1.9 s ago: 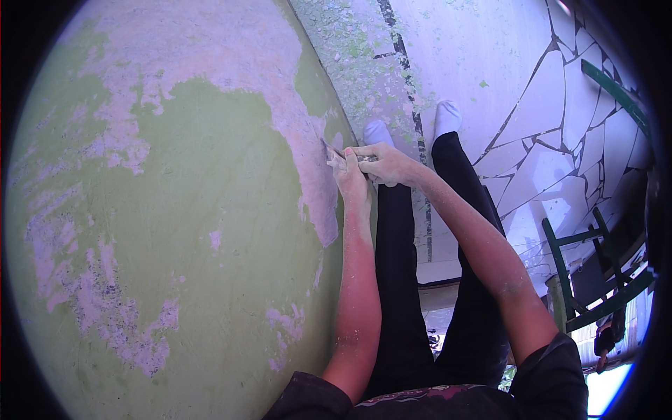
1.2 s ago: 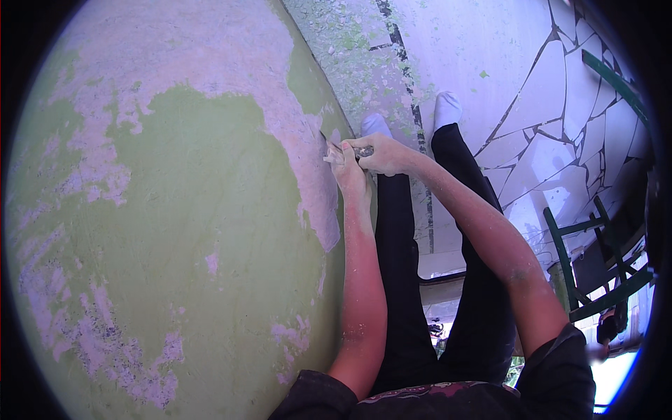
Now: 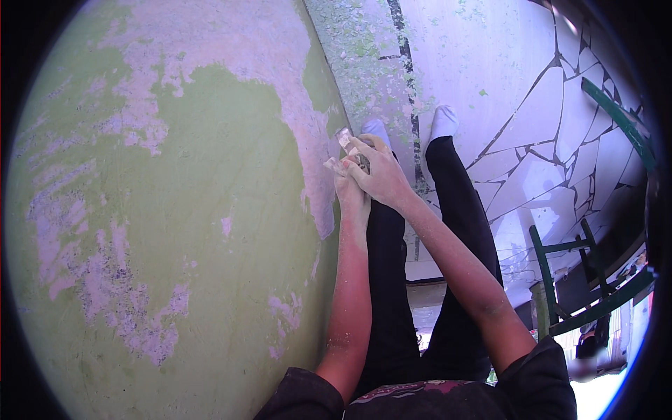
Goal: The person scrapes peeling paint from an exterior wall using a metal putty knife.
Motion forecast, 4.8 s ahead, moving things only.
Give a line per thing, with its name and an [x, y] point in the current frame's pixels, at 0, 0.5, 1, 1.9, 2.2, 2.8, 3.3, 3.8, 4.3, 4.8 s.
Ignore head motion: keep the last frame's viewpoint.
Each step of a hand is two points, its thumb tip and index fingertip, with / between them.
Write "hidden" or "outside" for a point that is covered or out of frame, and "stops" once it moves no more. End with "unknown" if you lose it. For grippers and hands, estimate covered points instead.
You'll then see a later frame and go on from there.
metal putty knife: [355, 156] [360, 160] [346, 178] [342, 168] [342, 166] [350, 157] [348, 162] stops
left hand: [353, 158]/[360, 155] [351, 160]/[359, 158] [341, 168]/[349, 170] [337, 167]/[348, 171] [337, 160]/[349, 166] [350, 154]/[361, 162] [348, 160]/[358, 170] [349, 163]/[357, 175] [359, 157]/[364, 165] [359, 158]/[363, 166]
right hand: [353, 163]/[356, 143] [350, 141]/[349, 128] [355, 148]/[354, 135] [342, 159]/[336, 147] [336, 155]/[331, 144] [347, 160]/[339, 143] [345, 159]/[338, 149] [339, 151]/[335, 140] [345, 155]/[335, 142] [345, 154]/[332, 141]

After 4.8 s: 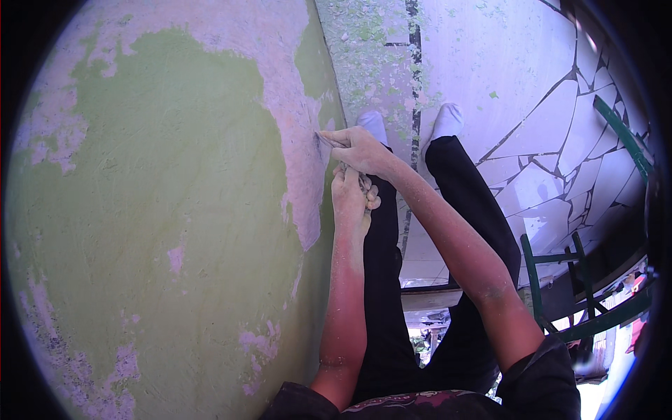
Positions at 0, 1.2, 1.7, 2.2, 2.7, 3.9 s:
metal putty knife: [344, 162] [344, 165] [340, 144] [336, 151] [336, 129] [353, 151]
left hand: [355, 155]/[359, 165] [368, 168]/[359, 165] [364, 152]/[355, 147] [362, 156]/[354, 152] [361, 138]/[352, 136] [376, 163]/[365, 167]
right hand: [339, 149]/[324, 133] [340, 149]/[323, 128] [335, 129]/[322, 109] [335, 134]/[320, 113] [331, 115]/[317, 96] [351, 131]/[349, 116]

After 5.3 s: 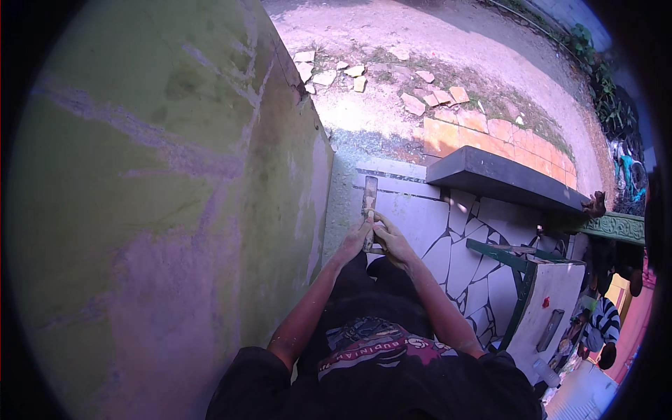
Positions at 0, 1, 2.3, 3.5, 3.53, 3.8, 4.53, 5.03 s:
metal putty knife: [370, 210] [367, 148] [293, 109] [284, 91] [283, 89] [268, 87] [289, 103] [279, 85]
left hand: [370, 220]/[375, 220] [347, 141]/[369, 130] [266, 107]/[285, 100] [249, 86]/[275, 79] [250, 85]/[276, 78] [244, 80]/[272, 73] [255, 93]/[280, 85] [246, 79]/[275, 72]
right hand: [375, 226]/[371, 215] [395, 154]/[376, 158] [309, 108]/[310, 118] [308, 99]/[302, 104] [308, 99]/[304, 104] [304, 94]/[298, 103] [310, 105]/[306, 113] [307, 93]/[296, 100]

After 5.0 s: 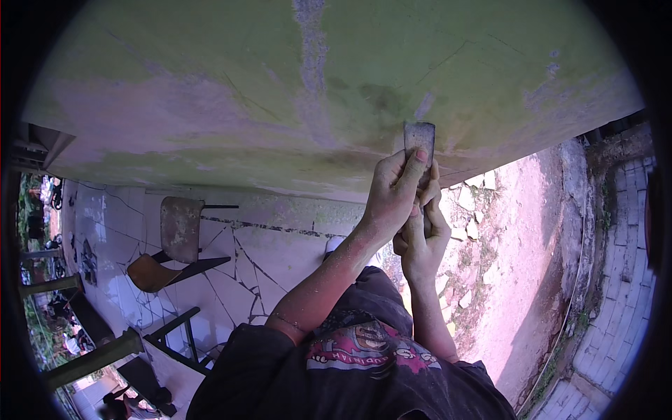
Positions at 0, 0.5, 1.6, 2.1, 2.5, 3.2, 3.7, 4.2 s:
metal putty knife: [416, 183] [402, 195] [414, 181] [428, 174] [422, 182] [411, 187] [426, 176] [403, 192]
left hand: [419, 153]/[430, 179] [410, 167]/[418, 189] [412, 132]/[435, 173] [424, 138]/[437, 182] [422, 138]/[439, 182] [421, 138]/[435, 181] [426, 132]/[443, 177] [410, 149]/[423, 185]
right hand: [408, 209]/[405, 196] [400, 218]/[398, 205] [414, 202]/[417, 181] [420, 204]/[411, 208] [416, 210]/[406, 210] [411, 207]/[407, 201] [418, 205]/[410, 200] [404, 212]/[400, 207]

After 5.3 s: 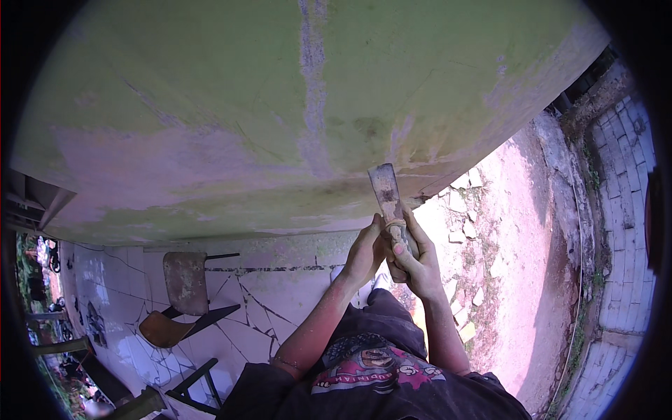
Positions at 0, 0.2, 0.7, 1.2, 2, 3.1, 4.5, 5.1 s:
metal putty knife: [393, 217] [383, 220] [366, 215] [383, 213] [389, 209] [398, 208] [401, 197] [395, 208]
folded piece of sandpaper: hidden hidden hidden [346, 203] [374, 188] [386, 178] [388, 160] [386, 179]
left hand: [375, 216]/[400, 219] [380, 228]/[394, 230] [352, 210]/[361, 213] [340, 198]/[347, 198] [375, 171]/[387, 180] [391, 173]/[400, 193] [397, 155]/[405, 177] [393, 175]/[403, 195]
right hand: [398, 242]/[402, 208] [384, 250]/[399, 204] [367, 245]/[372, 213] [386, 239]/[385, 213] [404, 225]/[385, 209] [405, 218]/[399, 228] [408, 207]/[396, 215] [401, 222]/[393, 229]

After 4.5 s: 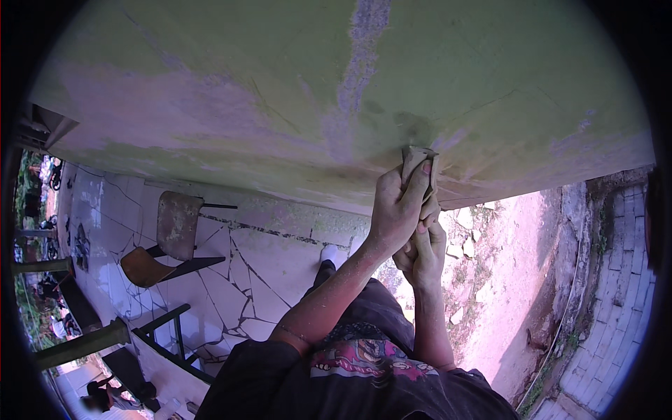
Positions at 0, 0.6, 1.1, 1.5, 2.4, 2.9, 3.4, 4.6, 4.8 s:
metal putty knife: [418, 208] [407, 215] [442, 197] [419, 212] [423, 214] [416, 219] [417, 213] [412, 214] [407, 217]
folded piece of sandpaper: [417, 165] [407, 183] [449, 145] [421, 176] [422, 179] [413, 189] [414, 200] [408, 196] [404, 198]
left hand: [428, 163]/[429, 189] [416, 181]/[420, 205] [454, 160]/[452, 185] [426, 179]/[427, 201] [426, 176]/[431, 200] [423, 186]/[425, 205] [422, 197]/[431, 205] [416, 195]/[422, 216] [415, 198]/[419, 217]
right hand: [421, 220]/[407, 223] [409, 231]/[398, 235] [436, 217]/[421, 221] [420, 228]/[410, 234] [424, 227]/[413, 230] [420, 231]/[412, 239] [424, 227]/[405, 224] [415, 232]/[403, 243] [412, 233]/[400, 244]

